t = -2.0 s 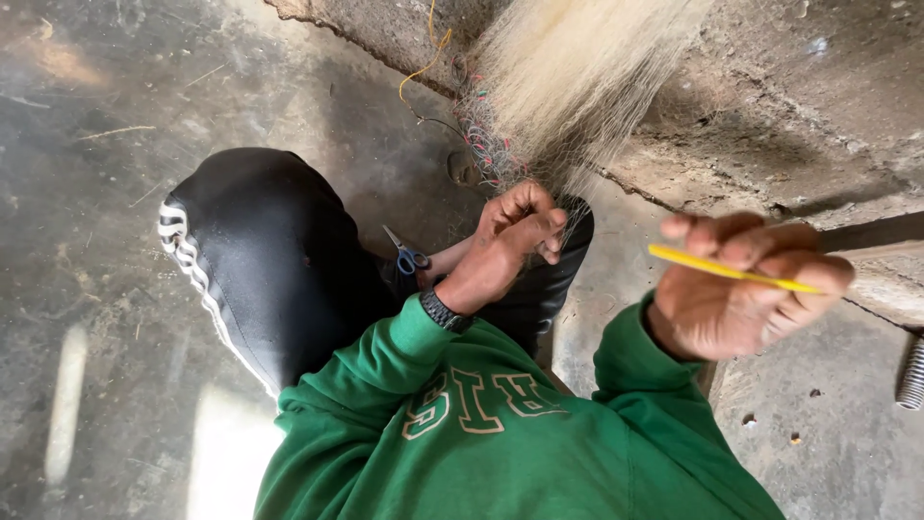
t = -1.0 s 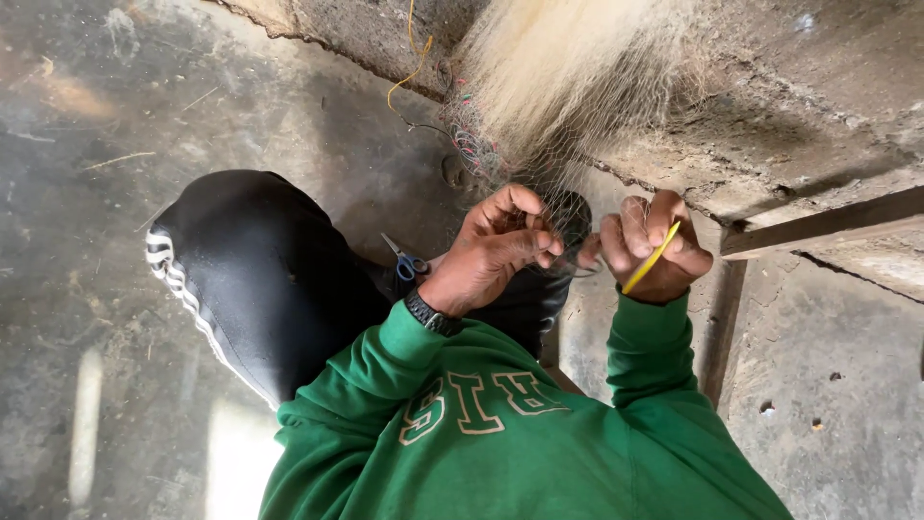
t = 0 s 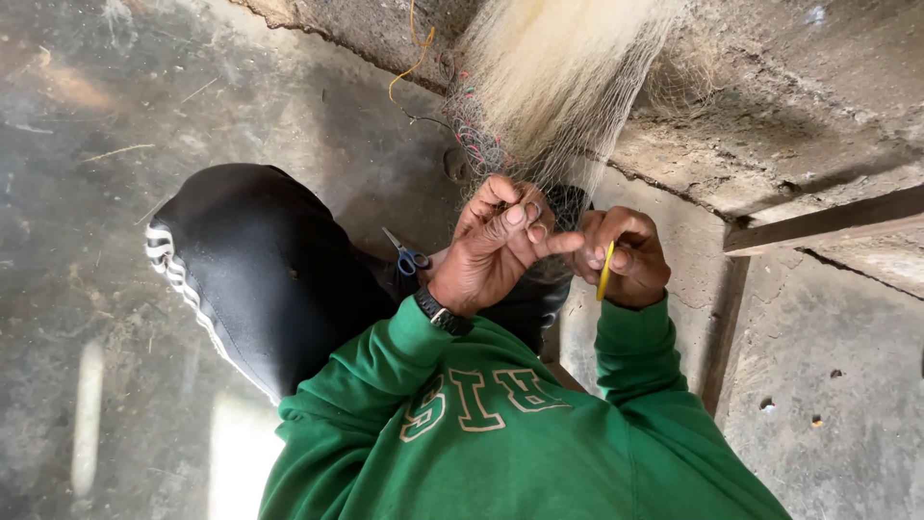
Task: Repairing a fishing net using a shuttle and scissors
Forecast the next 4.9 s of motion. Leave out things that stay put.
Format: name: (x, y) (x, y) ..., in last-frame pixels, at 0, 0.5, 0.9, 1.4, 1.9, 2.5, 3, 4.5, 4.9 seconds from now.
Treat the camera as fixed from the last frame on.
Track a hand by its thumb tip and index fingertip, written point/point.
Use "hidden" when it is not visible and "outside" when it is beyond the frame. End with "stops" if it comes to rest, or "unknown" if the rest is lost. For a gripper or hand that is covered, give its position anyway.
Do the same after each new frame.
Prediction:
yellow netting shuttle: (605, 270) (648, 251) (751, 330) (587, 239) (593, 236) (583, 231) (730, 244) (641, 375) (566, 222)
left hand: (523, 212)/(518, 198) (534, 223)/(529, 216) (536, 242)/(533, 236) (557, 256)/(548, 237) (558, 242)/(541, 235) (556, 235)/(542, 235) (544, 234)/(531, 230) (562, 269)/(520, 227) (572, 266)/(520, 232)
right hand: (617, 260)/(603, 258) (664, 248)/(652, 239) (765, 340)/(754, 315) (599, 233)/(588, 228) (601, 241)/(583, 223) (575, 237)/(576, 226) (770, 251)/(772, 240) (633, 370)/(615, 357) (575, 223)/(573, 221)

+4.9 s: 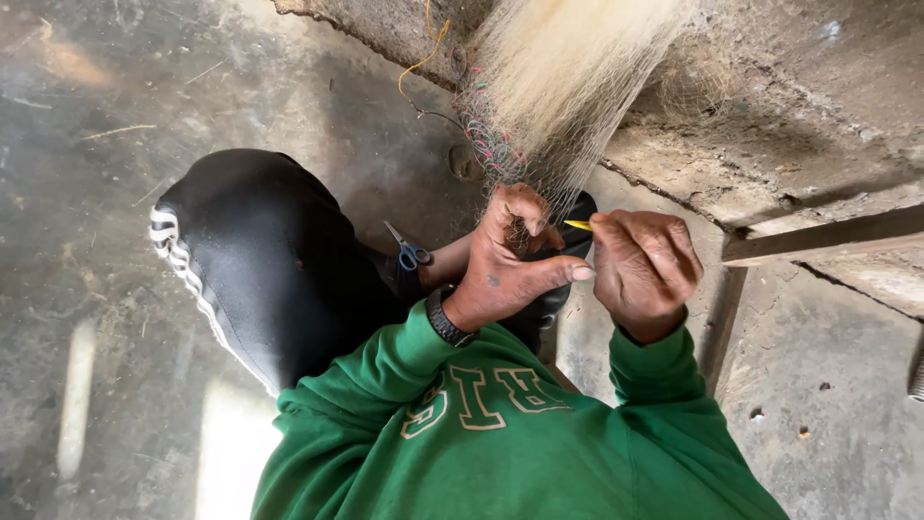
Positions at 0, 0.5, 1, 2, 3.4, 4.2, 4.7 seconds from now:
yellow netting shuttle: (582, 225) (574, 230) (562, 251) (725, 192) (575, 238) (631, 340) (626, 318)
left hand: (584, 270)/(534, 233) (565, 238)/(543, 232) (548, 201)/(550, 219) (542, 226)/(535, 218) (557, 246)/(550, 224) (543, 216)/(547, 221) (540, 233)/(540, 216)
right hand: (591, 227)/(588, 225) (576, 233)/(579, 222) (559, 250)/(563, 228) (680, 222)/(652, 210) (571, 241)/(582, 237) (614, 302)/(610, 296) (583, 315)/(566, 309)

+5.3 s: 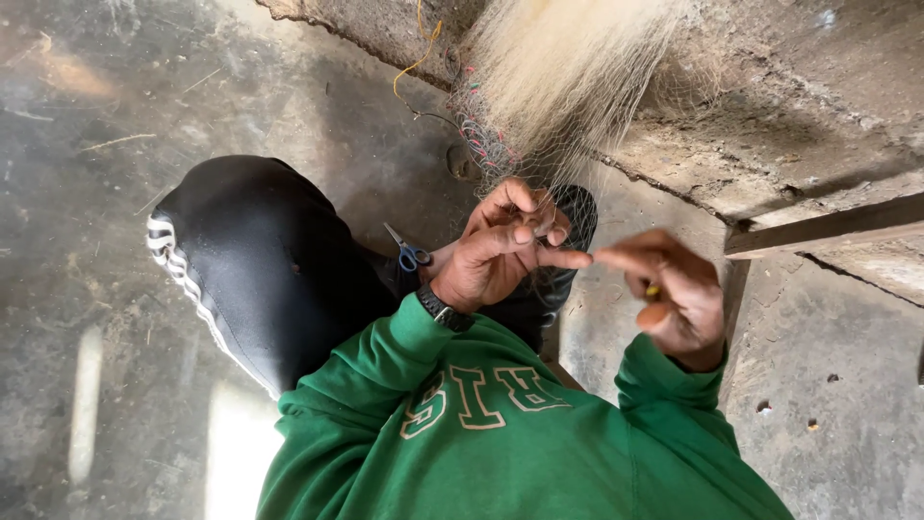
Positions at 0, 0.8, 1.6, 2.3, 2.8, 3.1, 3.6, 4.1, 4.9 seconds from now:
yellow netting shuttle: (651, 290) (748, 403) (590, 219) (585, 199) (771, 397) (621, 433) (640, 404) (581, 223) (719, 305)
left hand: (530, 238)/(531, 212) (544, 235)/(532, 212) (573, 232)/(526, 226) (569, 240)/(545, 212) (561, 227)/(531, 222) (566, 239)/(528, 217) (536, 223)/(528, 200) (568, 251)/(540, 232) (536, 207)/(540, 213)
right hand: (641, 320)/(606, 258) (721, 375)/(725, 384) (598, 220)/(599, 222) (585, 204)/(598, 179) (805, 396)/(776, 406) (612, 432)/(596, 426) (633, 371)/(636, 372) (584, 218)/(590, 228) (746, 314)/(728, 319)

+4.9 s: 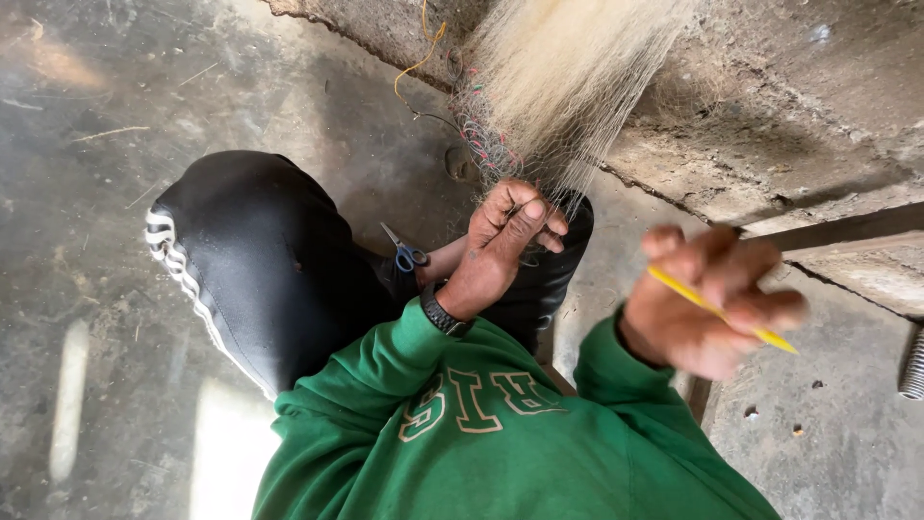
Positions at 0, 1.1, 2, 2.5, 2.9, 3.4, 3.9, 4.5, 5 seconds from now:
yellow netting shuttle: (718, 308) (647, 391) (577, 225) (558, 222) (508, 401) (700, 405) (549, 298) (560, 203) (627, 294)
pale fishing net: (562, 87) (562, 85) (558, 96) (566, 93) (549, 103) (544, 113) (544, 93) (549, 98) (541, 102)
left hand: (537, 208)/(540, 214) (551, 235)/(534, 216) (546, 222)/(541, 223) (542, 206)/(542, 221) (535, 203)/(532, 202) (547, 211)/(518, 205) (501, 179)/(505, 174) (520, 191)/(513, 184) (541, 212)/(517, 196)
right hand: (744, 317)/(726, 322) (639, 385)/(620, 385) (579, 212)/(590, 237) (552, 223)/(560, 211) (518, 420)/(516, 417) (809, 485)/(820, 467) (570, 306)/(563, 307) (570, 202)/(567, 202) (622, 303)/(641, 300)

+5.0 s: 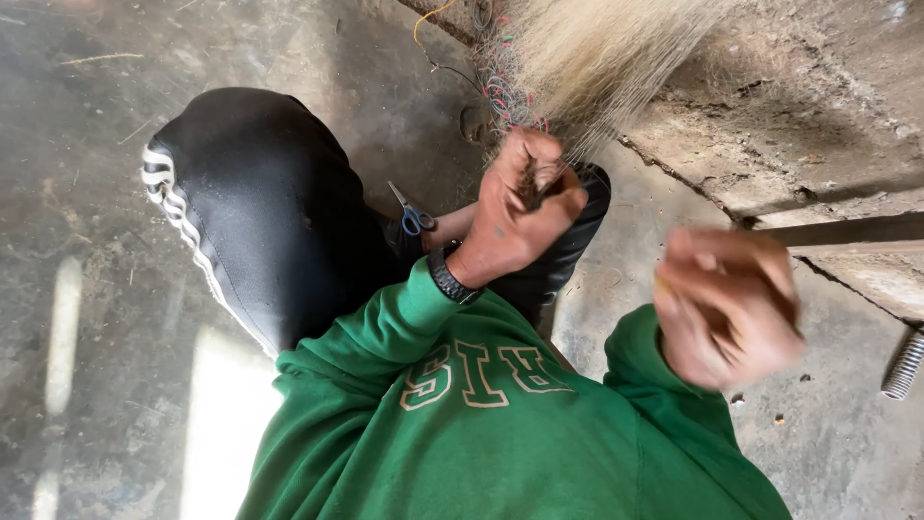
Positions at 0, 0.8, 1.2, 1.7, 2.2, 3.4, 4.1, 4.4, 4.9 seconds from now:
yellow netting shuttle: (664, 289) (601, 182) (596, 173) (593, 182) (595, 178) (590, 194) (591, 171) (579, 389) (533, 413)
pale fishing net: (595, 64) (598, 63) (595, 61) (604, 54) (605, 53) (598, 47) (605, 39) (608, 41) (609, 61)
left hand: (576, 190)/(554, 170) (560, 153)/(563, 165) (551, 141)/(559, 166) (545, 130)/(574, 161) (539, 135)/(579, 160) (565, 147)/(582, 158) (560, 138)/(573, 158) (556, 141)/(567, 154) (540, 153)/(570, 159)
right hand: (659, 298)/(678, 297) (613, 179)/(608, 190) (606, 166)/(605, 185) (580, 189)/(595, 165) (593, 173)/(593, 168) (593, 202)/(590, 178) (572, 193)/(573, 192) (599, 433)/(593, 436) (539, 414)/(512, 430)

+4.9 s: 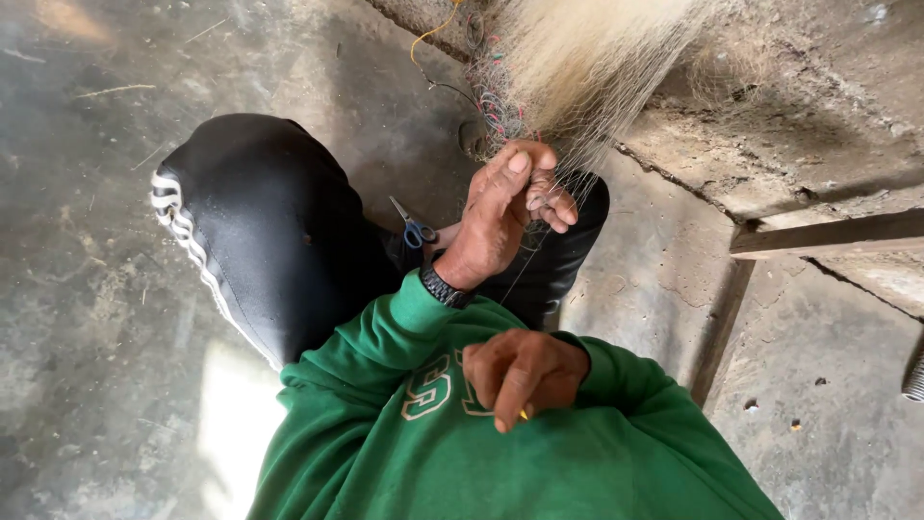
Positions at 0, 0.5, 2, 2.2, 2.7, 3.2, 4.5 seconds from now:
yellow netting shuttle: (524, 415) (678, 333) (504, 196) (506, 194) (516, 195) (496, 197) (515, 215)
blue-handled scissors: (410, 224) (410, 224) (409, 213) (410, 212) (412, 222) hidden (764, 228)
pale fishing net: (585, 69) (595, 70) (602, 29) (610, 24) (593, 28) (591, 37) (585, 41)
left hand: (524, 160)/(554, 165) (510, 181)/(549, 156) (521, 180)/(545, 164) (531, 178)/(547, 156) (553, 209)/(566, 174) (537, 241)/(558, 211) (544, 240)/(578, 202)
right hand: (530, 415)/(505, 432) (699, 354)/(698, 355) (505, 279)/(508, 277) (534, 302)/(535, 299) (492, 272)/(487, 263) (523, 294)/(508, 284) (697, 268)/(725, 214)

